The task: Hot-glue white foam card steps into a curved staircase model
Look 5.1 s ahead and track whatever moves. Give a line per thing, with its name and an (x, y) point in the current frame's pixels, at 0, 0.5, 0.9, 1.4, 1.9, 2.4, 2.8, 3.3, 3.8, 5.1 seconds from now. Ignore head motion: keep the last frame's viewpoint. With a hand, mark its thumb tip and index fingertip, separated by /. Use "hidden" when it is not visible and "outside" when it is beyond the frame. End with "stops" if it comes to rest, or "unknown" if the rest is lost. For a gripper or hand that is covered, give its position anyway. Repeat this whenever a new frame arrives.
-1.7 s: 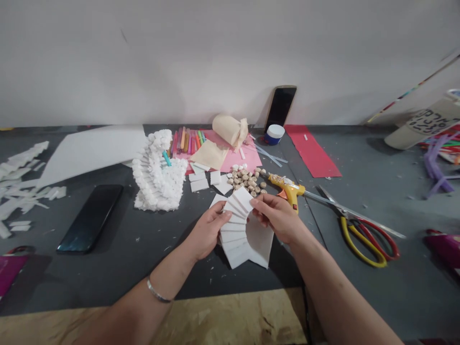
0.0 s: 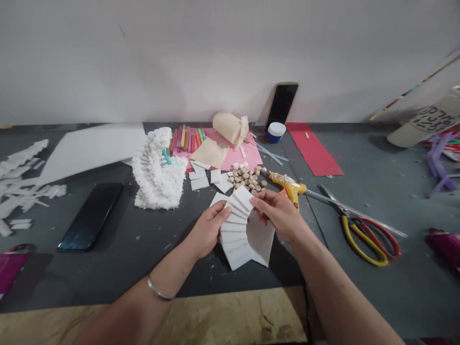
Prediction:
left hand: (236, 207)/(241, 206) (237, 207)/(241, 208) (236, 208)/(241, 207) (236, 208)/(241, 207) (236, 208)/(241, 207) (237, 209)/(242, 208) (237, 208)/(241, 207) (225, 200)/(232, 200) (223, 200)/(231, 201) (230, 203)/(235, 202)
right hand: (250, 198)/(253, 204) (251, 199)/(254, 199) (251, 200)/(254, 199) (251, 200)/(254, 199) (251, 200)/(254, 199) (251, 201)/(254, 199) (252, 198)/(255, 200) (256, 216)/(262, 219) (249, 238)/(257, 229) (241, 217)/(251, 214)

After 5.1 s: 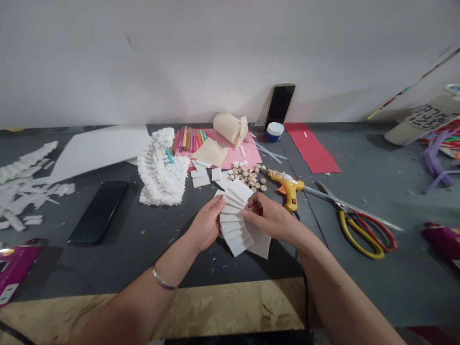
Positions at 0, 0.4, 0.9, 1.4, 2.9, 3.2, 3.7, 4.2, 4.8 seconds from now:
curved white foam staircase: (233, 219) (233, 219) (233, 220) (231, 230) stops
yellow hot glue gun: (287, 183) (287, 183) (287, 183) hidden (332, 165) (312, 174) (287, 206) (282, 208) (284, 209)
left hand: (230, 198)/(235, 197) (230, 198)/(235, 197) (230, 198)/(236, 196) (234, 208)/(240, 207) stops
right hand: (241, 211)/(251, 209) (242, 208)/(250, 207) (248, 199)/(253, 205) (256, 182)/(263, 188) (306, 181)/(315, 176) (301, 190)/(301, 194) (269, 213)/(269, 212) stops

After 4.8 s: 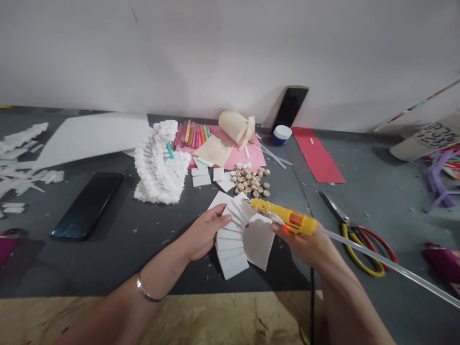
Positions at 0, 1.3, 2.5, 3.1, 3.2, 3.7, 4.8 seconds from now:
yellow hot glue gun: (289, 218) (294, 221) (310, 219) (296, 193) (295, 194) stops
small white foam square: (218, 174) (218, 174) (218, 174) (218, 174) (218, 174) (218, 174) (256, 187)
right hand: (271, 223)/(270, 220) (275, 227)/(281, 227) (287, 220)/(288, 219) (291, 199)/(287, 203) (295, 205)/(292, 207) (227, 168)/(238, 174) (261, 183)/(262, 184)

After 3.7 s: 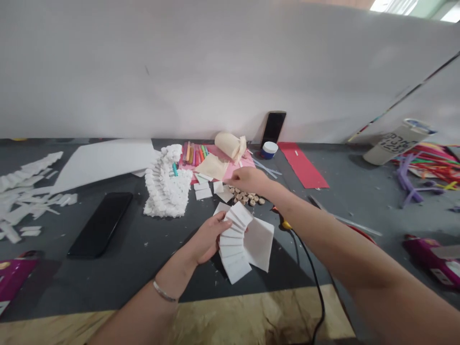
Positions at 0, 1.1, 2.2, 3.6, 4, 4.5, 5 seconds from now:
small white foam square: (218, 187) (252, 195) (255, 204) (244, 211) stops
right hand: (227, 181)/(236, 186) (256, 191)/(258, 192) (262, 209)/(263, 203) (253, 214)/(261, 218) stops

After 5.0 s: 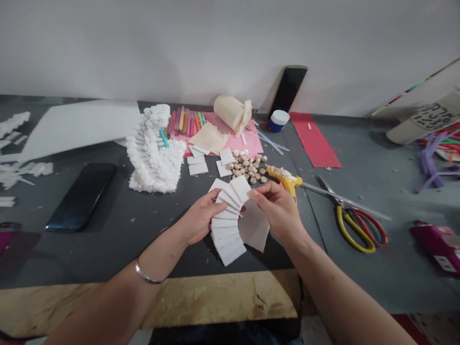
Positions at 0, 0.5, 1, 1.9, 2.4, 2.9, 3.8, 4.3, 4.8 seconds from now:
small white foam square: (241, 189) (240, 189) (241, 189) (241, 190) (242, 190) (242, 190) (246, 194) stops
left hand: (232, 204)/(235, 196) (232, 203)/(234, 195) (232, 203)/(234, 196) (234, 203)/(235, 195) (233, 203)/(234, 195) (233, 203)/(234, 196) (236, 207)/(237, 198) stops

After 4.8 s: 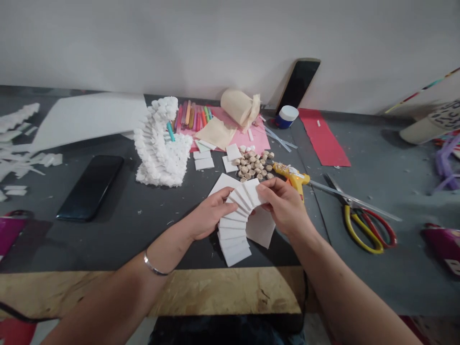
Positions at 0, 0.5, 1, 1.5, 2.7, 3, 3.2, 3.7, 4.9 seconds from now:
curved white foam staircase: (234, 223) (233, 223) (234, 223) (234, 223) (231, 213) (220, 180) (218, 185) (217, 214) (218, 212)
small white foam square: (254, 193) (253, 193) (253, 192) (254, 192) (246, 180) (225, 157) (225, 159) (227, 182) (226, 178)
white foam base board: (259, 224) (259, 224) (259, 224) (259, 224) (259, 224) (249, 211) (243, 217) (238, 222) (236, 211)
left hand: (244, 205)/(246, 195) (244, 205)/(246, 196) (244, 204)/(246, 194) (244, 204)/(245, 195) (236, 193)/(239, 185) (222, 175)/(222, 168) (221, 177)/(217, 171) (221, 195)/(210, 184) (215, 192)/(208, 183)
right hand: (258, 185)/(262, 190) (258, 186)/(262, 190) (257, 186)/(261, 191) (257, 186)/(260, 191) (270, 176)/(262, 185) (265, 209)/(260, 203) (262, 235)/(255, 221) (255, 243)/(249, 233) (241, 239)/(240, 238)

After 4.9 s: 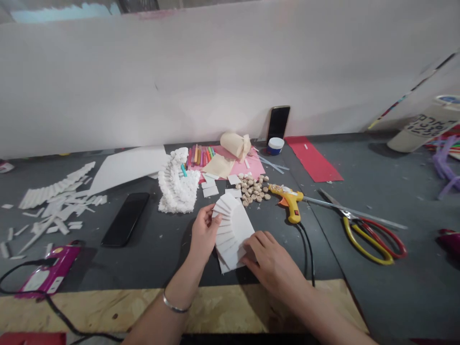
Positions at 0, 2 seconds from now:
right hand: (248, 255)/(246, 254) (289, 207)/(296, 208)

